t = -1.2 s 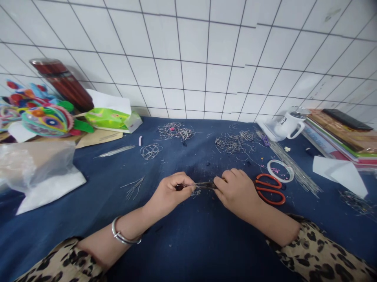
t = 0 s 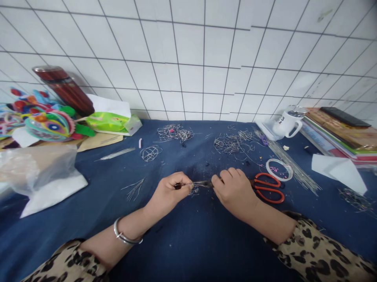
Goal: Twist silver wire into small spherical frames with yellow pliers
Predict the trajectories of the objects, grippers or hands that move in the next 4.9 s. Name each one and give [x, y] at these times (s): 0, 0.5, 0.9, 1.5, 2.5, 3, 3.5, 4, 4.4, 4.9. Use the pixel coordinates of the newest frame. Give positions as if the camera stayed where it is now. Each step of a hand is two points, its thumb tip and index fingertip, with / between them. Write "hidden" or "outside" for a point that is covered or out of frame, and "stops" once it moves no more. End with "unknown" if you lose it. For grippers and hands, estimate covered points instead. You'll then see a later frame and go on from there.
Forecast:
right hand: [216, 186]/[215, 180] [218, 183]/[216, 181] [209, 189]/[215, 191] [209, 189]/[214, 189] [209, 190]/[211, 188] [213, 186]/[214, 184] [212, 187]/[214, 186] [208, 192]/[214, 193] [210, 191]/[213, 189] [213, 187]/[215, 186]

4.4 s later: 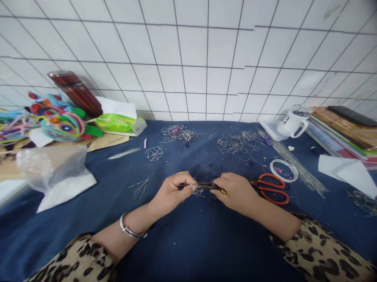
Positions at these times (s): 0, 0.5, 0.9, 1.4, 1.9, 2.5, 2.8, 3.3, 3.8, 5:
right hand: [213, 191]/[216, 189] [217, 188]/[218, 186] [216, 187]/[218, 185] [216, 188]/[218, 188] [215, 188]/[218, 189] [213, 191]/[216, 189] [216, 189]/[218, 187] [217, 187]/[219, 186] [215, 189]/[218, 190] [213, 199]/[219, 202]

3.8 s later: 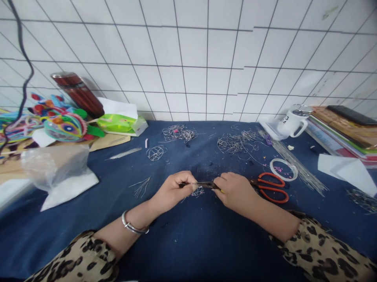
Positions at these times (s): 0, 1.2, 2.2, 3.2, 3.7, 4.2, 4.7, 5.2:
yellow-handled pliers: [213, 186] [215, 190] [213, 188] [219, 180] [216, 181] stops
silver wire spherical frame: [198, 191] [198, 191] [197, 192] [199, 180] [195, 184] [191, 183] stops
left hand: [196, 185]/[195, 190] [197, 187]/[194, 192] [196, 186]/[194, 191] [187, 171]/[196, 174] [190, 174]/[194, 175] [187, 170]/[192, 173] [188, 170]/[193, 172] [187, 172]/[190, 171]
right hand: [215, 188]/[219, 189] [213, 197]/[219, 201] [213, 192]/[217, 191] [213, 184]/[218, 190] [211, 186]/[219, 191] [212, 186]/[217, 190] [211, 186]/[217, 193] [212, 185]/[214, 190]

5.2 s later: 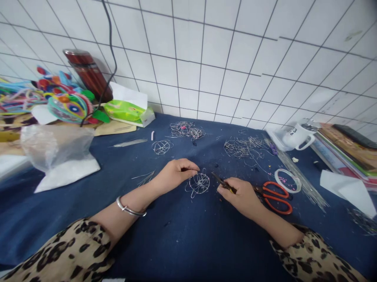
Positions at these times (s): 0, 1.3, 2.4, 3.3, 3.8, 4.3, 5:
yellow-handled pliers: [224, 184] [214, 167] [221, 164] [222, 163] [222, 163] stops
silver wire spherical frame: [200, 183] [201, 182] [205, 174] [203, 177] [203, 178] stops
left hand: [196, 171]/[199, 171] [192, 176]/[199, 171] [197, 171]/[199, 168] [193, 161]/[196, 166] [194, 161]/[196, 167] [195, 163]/[197, 168] [198, 169]/[199, 169]
right hand: [221, 189]/[222, 193] [209, 172]/[209, 173] [214, 165]/[213, 167] [213, 166]/[214, 168] [214, 167]/[214, 169] [214, 167]/[214, 170] [216, 166]/[218, 168]

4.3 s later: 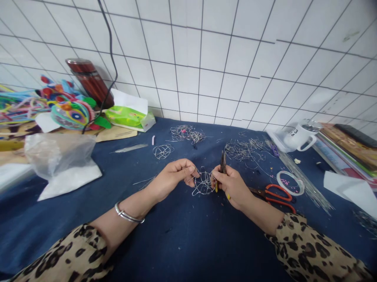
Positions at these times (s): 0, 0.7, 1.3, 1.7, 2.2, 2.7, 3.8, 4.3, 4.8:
silver wire spherical frame: [204, 183] [207, 182] [207, 177] stops
left hand: [195, 168]/[197, 173] [199, 175]/[200, 174] [196, 172]/[194, 170] [203, 180]/[200, 178] [200, 177]/[199, 175] [199, 174]/[198, 175] [197, 170]/[198, 172] [196, 170]/[197, 172] [198, 177]/[199, 169]

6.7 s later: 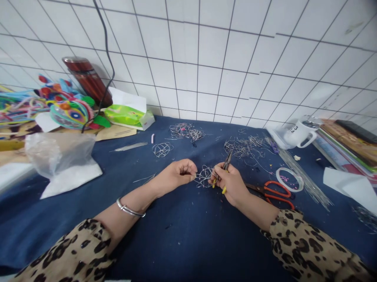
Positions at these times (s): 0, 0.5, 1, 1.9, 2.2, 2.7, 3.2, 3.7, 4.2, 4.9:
left hand: [195, 178]/[196, 174] [196, 177]/[200, 174] [197, 180]/[202, 176] [200, 182]/[199, 177] [198, 176]/[200, 174] [196, 178]/[199, 175] [190, 176]/[194, 175] [190, 177]/[194, 178] [193, 179]/[195, 175] [199, 183]/[201, 181]

